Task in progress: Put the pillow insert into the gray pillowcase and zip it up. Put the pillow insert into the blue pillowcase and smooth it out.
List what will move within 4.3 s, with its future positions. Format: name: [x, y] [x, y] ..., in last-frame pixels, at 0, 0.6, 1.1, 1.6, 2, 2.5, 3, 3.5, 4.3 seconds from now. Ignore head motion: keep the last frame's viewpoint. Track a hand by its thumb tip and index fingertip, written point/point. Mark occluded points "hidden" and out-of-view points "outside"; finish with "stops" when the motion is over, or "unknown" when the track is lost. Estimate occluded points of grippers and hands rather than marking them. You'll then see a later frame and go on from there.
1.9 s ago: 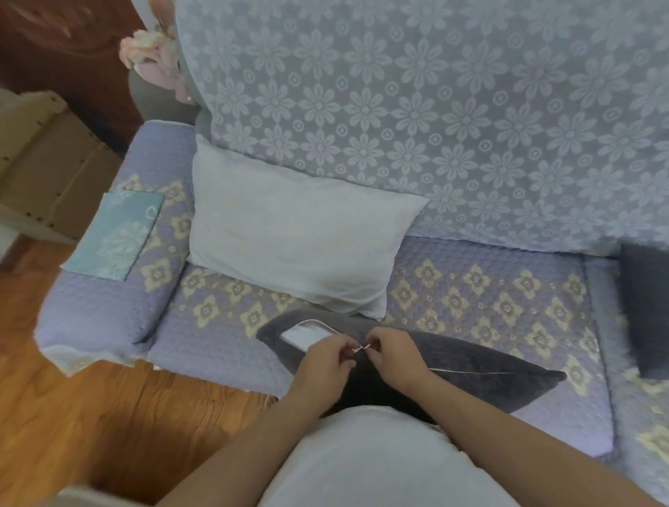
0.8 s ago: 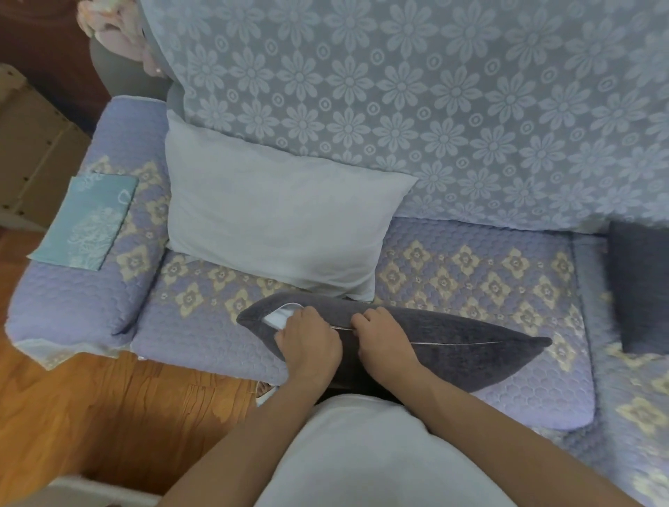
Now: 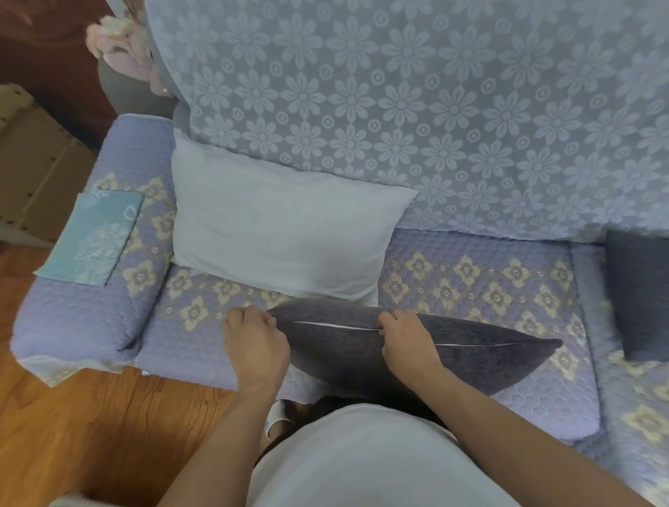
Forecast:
dark gray zippered pillow: [402, 348] [408, 331] [501, 273] stops
light blue patterned pillowcase: [93, 236] [93, 236] [93, 236] [93, 236] [93, 236] outside [302, 229] [463, 253] [401, 246]
left hand: [266, 323]/[268, 323] [336, 350]/[346, 299] [428, 298]/[424, 274] [272, 299]/[267, 291] [97, 283]/[102, 295] [71, 227]/[76, 233] [321, 202]/[319, 250] [361, 191]/[374, 188] [307, 100]/[365, 103]
right hand: [384, 332]/[381, 329] [493, 322]/[488, 331] [542, 273]/[546, 250] [336, 240]/[335, 235] [157, 264]/[165, 262] [127, 223]/[123, 226] [314, 195]/[304, 227] [542, 265]/[525, 274] [431, 173]/[419, 182]

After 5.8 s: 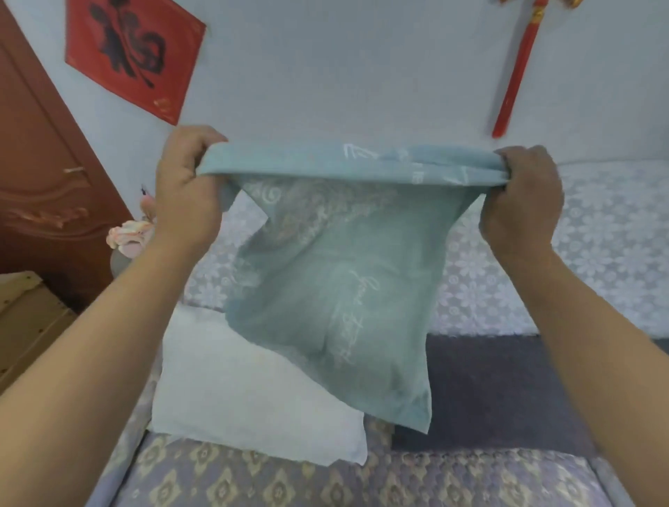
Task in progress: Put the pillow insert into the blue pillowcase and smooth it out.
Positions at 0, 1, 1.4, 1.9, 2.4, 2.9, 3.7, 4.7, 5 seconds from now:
light blue patterned pillowcase: [345, 272] [376, 451] [357, 426] [357, 402] [350, 404] [354, 397] [358, 389] [341, 394] [351, 388]
left hand: [224, 171]/[235, 153] outside outside [350, 398]/[318, 359] [278, 354]/[310, 345] [337, 353]/[345, 332] [330, 355]/[357, 350] [326, 323]/[319, 336] [340, 327]/[344, 326]
right hand: [511, 182]/[497, 164] outside [363, 440]/[352, 424] [360, 374]/[339, 371] [416, 333]/[398, 332] [387, 315]/[363, 317] [402, 326]/[386, 329] [357, 362]/[366, 352] [384, 308]/[378, 318]

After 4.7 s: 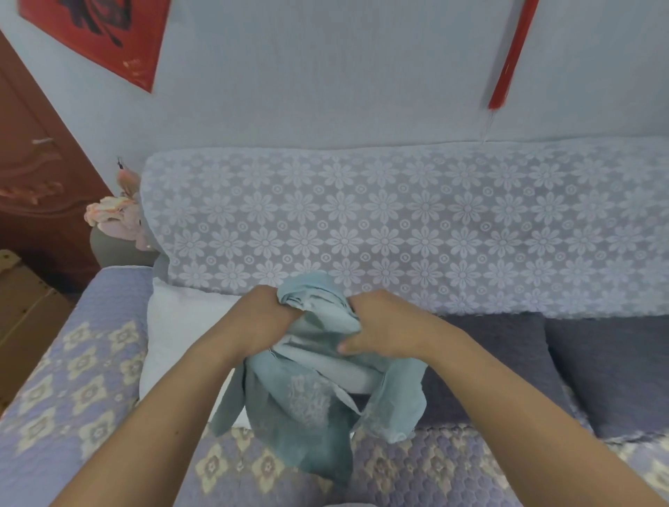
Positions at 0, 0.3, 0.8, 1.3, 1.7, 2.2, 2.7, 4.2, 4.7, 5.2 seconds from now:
light blue patterned pillowcase: [322, 376] [333, 370] [331, 377] [325, 377] [326, 362] [338, 373] [333, 383] [327, 389] [369, 368] [379, 384]
left hand: [306, 304]/[300, 318] [321, 309]/[326, 307] [291, 302]/[296, 301] [326, 310]/[316, 306] [289, 319]/[282, 323] [312, 347]/[324, 328] [331, 340]/[330, 327] [308, 343]/[319, 342] [330, 357]/[327, 321] [314, 303]/[327, 299]
right hand: [339, 344]/[348, 334] [369, 288]/[361, 299] [327, 344]/[334, 336] [338, 308]/[339, 313] [353, 321]/[355, 313] [377, 337]/[378, 333] [353, 319]/[356, 311] [330, 347]/[328, 339] [373, 314]/[380, 312] [369, 326]/[389, 327]

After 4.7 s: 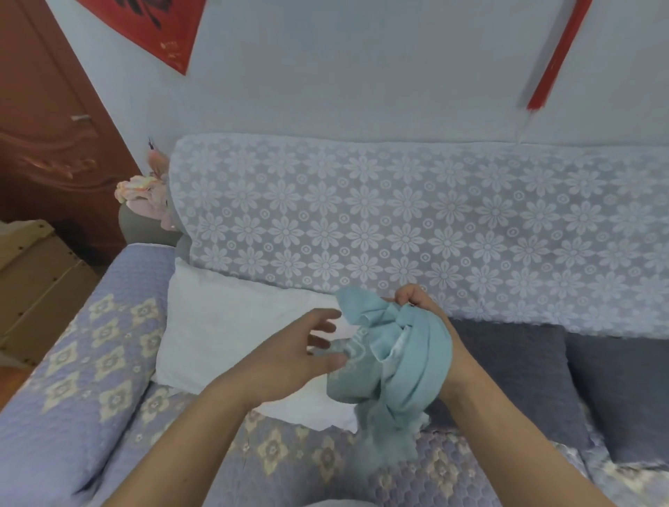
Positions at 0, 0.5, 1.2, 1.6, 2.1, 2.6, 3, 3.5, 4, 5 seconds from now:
light blue patterned pillowcase: [387, 366] [395, 383] [352, 350] [341, 361] [337, 373] [338, 375] [338, 371] [347, 398] [364, 407] [172, 397]
left hand: [347, 351]/[346, 315] [335, 296]/[349, 293] [342, 338]/[328, 336] [335, 330]/[313, 300] [331, 336]/[316, 324] [328, 348]/[329, 307] [331, 350]/[333, 315] [358, 335]/[372, 321] [357, 342]/[369, 338] [180, 353]/[196, 349]
right hand: [395, 312]/[402, 311] [389, 324]/[410, 327] [401, 328]/[395, 318] [379, 341]/[382, 344] [349, 348]/[329, 344] [387, 350]/[351, 308] [379, 353]/[369, 332] [364, 338]/[342, 320] [366, 343]/[351, 322] [197, 350]/[192, 338]

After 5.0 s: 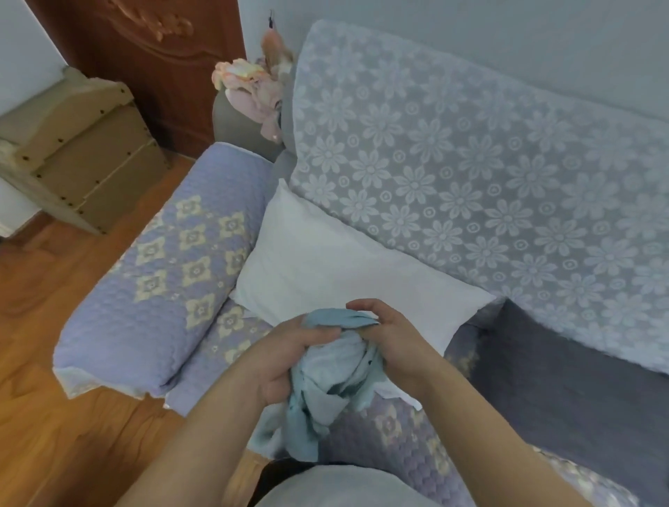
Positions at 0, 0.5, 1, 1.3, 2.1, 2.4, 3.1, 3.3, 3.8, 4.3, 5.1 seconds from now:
light blue patterned pillowcase: [324, 378] [241, 334] [247, 323] [289, 322] [341, 422] [320, 391] [398, 396] [453, 407] [531, 445] [552, 453] [614, 445]
white pillow insert: [350, 282] [350, 282] [365, 316] [437, 316] [543, 425] [489, 374] [580, 399] [613, 426] [649, 449] [639, 465] outside
left hand: [341, 333]/[348, 327] [229, 306]/[234, 301] [244, 305]/[247, 290] [262, 299]/[265, 280] [314, 380]/[308, 376] [296, 367]/[291, 354] [405, 375]/[396, 354] [469, 391]/[458, 363] [527, 432]/[533, 386] [555, 450]/[556, 387] [664, 431]/outside
right hand: [351, 329]/[344, 312] [292, 249]/[307, 232] [348, 290]/[346, 289] [450, 298]/[451, 292] [480, 400]/[468, 382] [391, 340]/[387, 326] [498, 379]/[487, 370] [525, 412]/[503, 399] [558, 413]/[544, 411] [583, 413]/[581, 400] [650, 380]/[645, 358]

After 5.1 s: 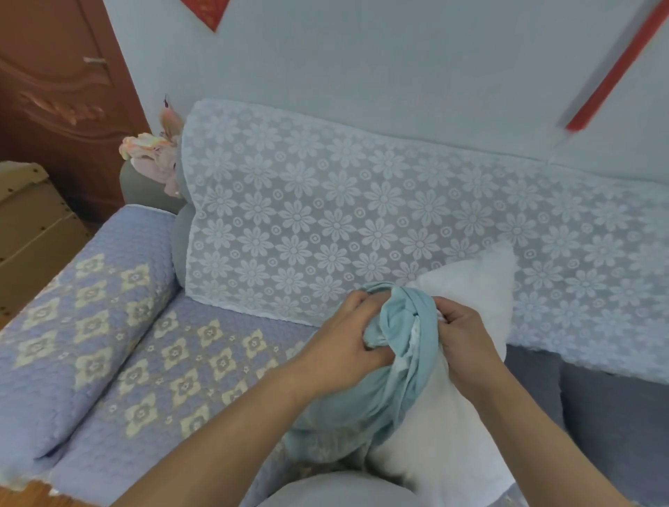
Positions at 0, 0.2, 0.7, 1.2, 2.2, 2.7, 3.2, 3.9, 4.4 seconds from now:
light blue patterned pillowcase: [385, 374] [391, 390] [409, 371] [403, 369] [359, 342] [399, 336] [411, 361] [366, 393] [393, 378]
white pillow insert: [455, 397] [455, 407] [468, 412] [455, 419] [422, 393] [436, 416] [436, 424] [417, 414] [416, 417]
left hand: [402, 349]/[404, 294] [414, 353]/[421, 299] [367, 372]/[405, 346] [343, 367]/[338, 345] [313, 276]/[316, 276] [328, 267]/[334, 264] [388, 296]/[390, 287] [306, 379]/[310, 371] [375, 319]/[378, 313]
right hand: [415, 320]/[401, 301] [415, 323]/[405, 311] [487, 285]/[496, 306] [472, 284]/[451, 295] [427, 397]/[405, 395] [530, 308]/[501, 301] [462, 298]/[464, 282] [421, 297]/[423, 303] [366, 338]/[362, 291]

